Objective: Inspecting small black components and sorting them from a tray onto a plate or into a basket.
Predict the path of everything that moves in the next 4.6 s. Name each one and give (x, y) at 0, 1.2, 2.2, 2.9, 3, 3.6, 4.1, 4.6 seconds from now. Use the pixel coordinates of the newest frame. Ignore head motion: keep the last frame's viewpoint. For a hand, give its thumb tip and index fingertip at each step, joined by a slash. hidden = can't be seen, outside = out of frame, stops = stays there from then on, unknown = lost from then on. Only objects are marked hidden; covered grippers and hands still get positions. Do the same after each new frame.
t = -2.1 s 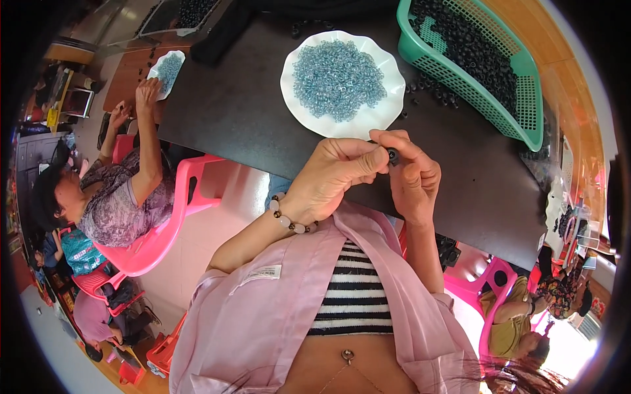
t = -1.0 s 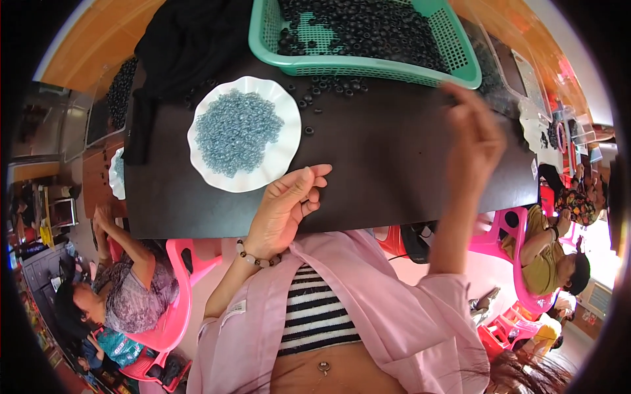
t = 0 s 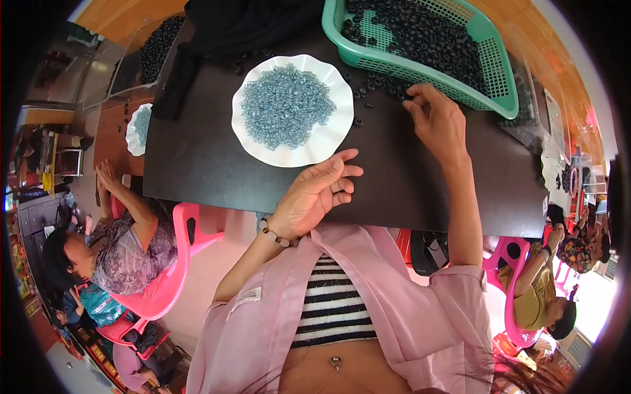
small black round housing: hidden (390, 132) (356, 170) (338, 170) (336, 169) (332, 168) stops
left hand: (338, 160)/(355, 155) (349, 168)/(363, 167) (344, 165)/(358, 172) (327, 167)/(342, 170) (325, 167)/(340, 171) (319, 167)/(336, 171) stops
right hand: (411, 103)/(414, 93) (394, 134)/(386, 121) (358, 181)/(359, 163) (378, 103)/(376, 95) (375, 104)/(373, 96) (340, 119)/(327, 119) (333, 121)/(330, 116) (331, 117)/(331, 114)

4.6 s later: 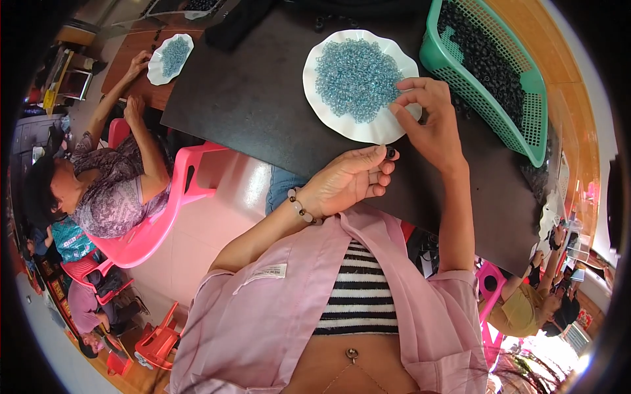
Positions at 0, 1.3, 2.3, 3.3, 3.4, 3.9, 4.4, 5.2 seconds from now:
small black round housing: (391, 154) (394, 164) (397, 158) (409, 161) (408, 161) (404, 163) (404, 172) (409, 177)
left hand: (382, 147)/(395, 157) (383, 157)/(393, 165) (386, 150)/(398, 160) (395, 156)/(405, 162) (395, 157)/(405, 161) (393, 157)/(401, 164) (397, 165)/(399, 170) (402, 172)/(402, 178)
right hand: (402, 108)/(403, 105) (398, 165)/(399, 149) (443, 115)/(443, 110) (429, 168)/(428, 156) (424, 171)/(425, 161) (415, 172)/(418, 162) (412, 177)/(411, 158) (414, 189)/(401, 161)

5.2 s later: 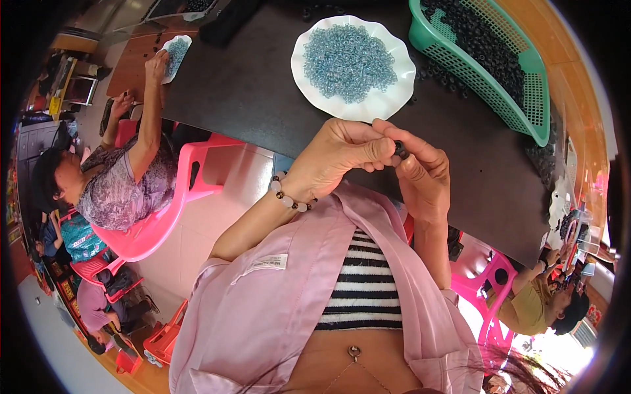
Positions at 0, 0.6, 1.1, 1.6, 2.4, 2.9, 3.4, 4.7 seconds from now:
small black round housing: (399, 149) (398, 162) (404, 148) (399, 149) hidden hidden hidden hidden
left hand: (390, 142)/(393, 151) (392, 157)/(392, 162) (396, 146)/(396, 152) (392, 146)/(392, 153) (390, 136)/(402, 135) (392, 136)/(405, 138) (392, 135)/(406, 139) (410, 130)/(420, 146)
right hand: (405, 160)/(389, 133) (403, 171)/(390, 145) (415, 158)/(393, 131) (404, 153)/(395, 134) (570, 144)/(572, 142) (462, 101)/(460, 92) (451, 95)/(453, 84) (444, 142)/(437, 125)

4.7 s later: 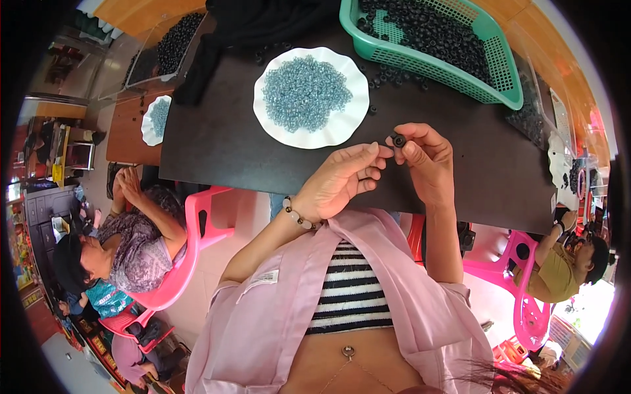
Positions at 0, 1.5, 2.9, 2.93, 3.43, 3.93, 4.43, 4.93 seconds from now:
small black round housing: (398, 141) (366, 151) (332, 146) (332, 146) (331, 148) (329, 151) (329, 150) (337, 152)
small translucent blue insert: hidden hidden hidden hidden hidden hidden (348, 116) (352, 146)
left hand: (372, 143)/(388, 154) (363, 154)/(365, 143) (319, 144)/(338, 146) (319, 144)/(338, 146) (319, 146)/(338, 147) (317, 149)/(336, 151) (315, 148)/(335, 150) (322, 154)/(343, 149)
right hand: (406, 145)/(398, 129) (372, 155)/(373, 147) (347, 108)/(353, 102) (346, 108)/(352, 102) (344, 110)/(343, 105) (346, 113)/(344, 110) (350, 113)/(347, 116) (359, 144)/(354, 139)

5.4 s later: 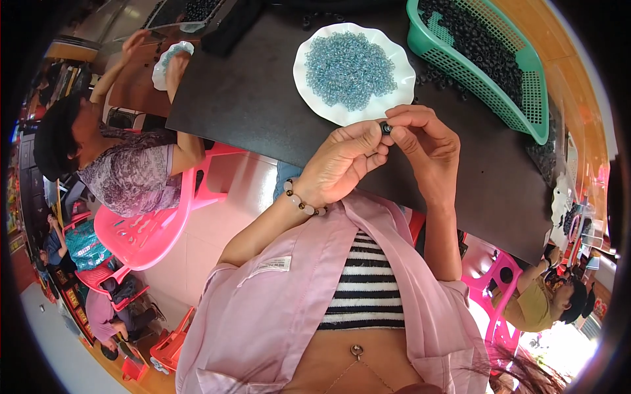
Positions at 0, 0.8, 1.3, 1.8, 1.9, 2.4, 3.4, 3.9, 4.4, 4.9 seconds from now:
small black round housing: (385, 128) (385, 140) (387, 147) (397, 146) (398, 146) (400, 140) (397, 126) (398, 129) (399, 132) (399, 134)
small black ring cap: hidden hidden hidden (436, 144) (430, 145) (422, 146) (410, 128) (409, 130) (406, 133) hidden
left hand: (373, 126)/(387, 131) (374, 139)/(391, 138) (377, 146)/(392, 143) (386, 144)/(401, 144) (386, 142)/(401, 143) (388, 135)/(403, 137) (386, 120)/(398, 127) (385, 122)/(397, 129) stops
right hand: (395, 132)/(393, 123) (432, 132)/(432, 124) (426, 128)/(424, 119) (443, 142)/(437, 136) (439, 142)/(433, 135) (428, 149)/(424, 136) (413, 131)/(416, 124) (411, 133)/(415, 127) (407, 137)/(412, 129) (405, 140)/(411, 131)

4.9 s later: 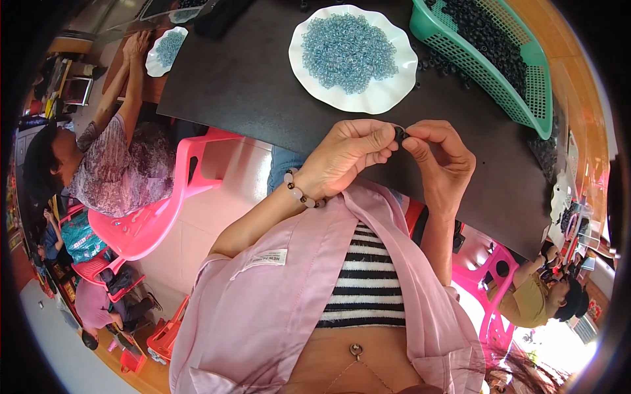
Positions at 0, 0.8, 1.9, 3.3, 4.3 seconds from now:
small black round housing: (399, 135) (407, 142) (422, 143) (422, 143) hidden
left hand: (385, 127)/(398, 133) (391, 132)/(401, 141) (413, 137)/(415, 146) (409, 137)/(413, 150) (402, 135)/(416, 141)
right hand: (406, 142)/(412, 133) (412, 154)/(398, 123) (441, 154)/(409, 120) (436, 164)/(412, 121) (584, 142)/(588, 141)

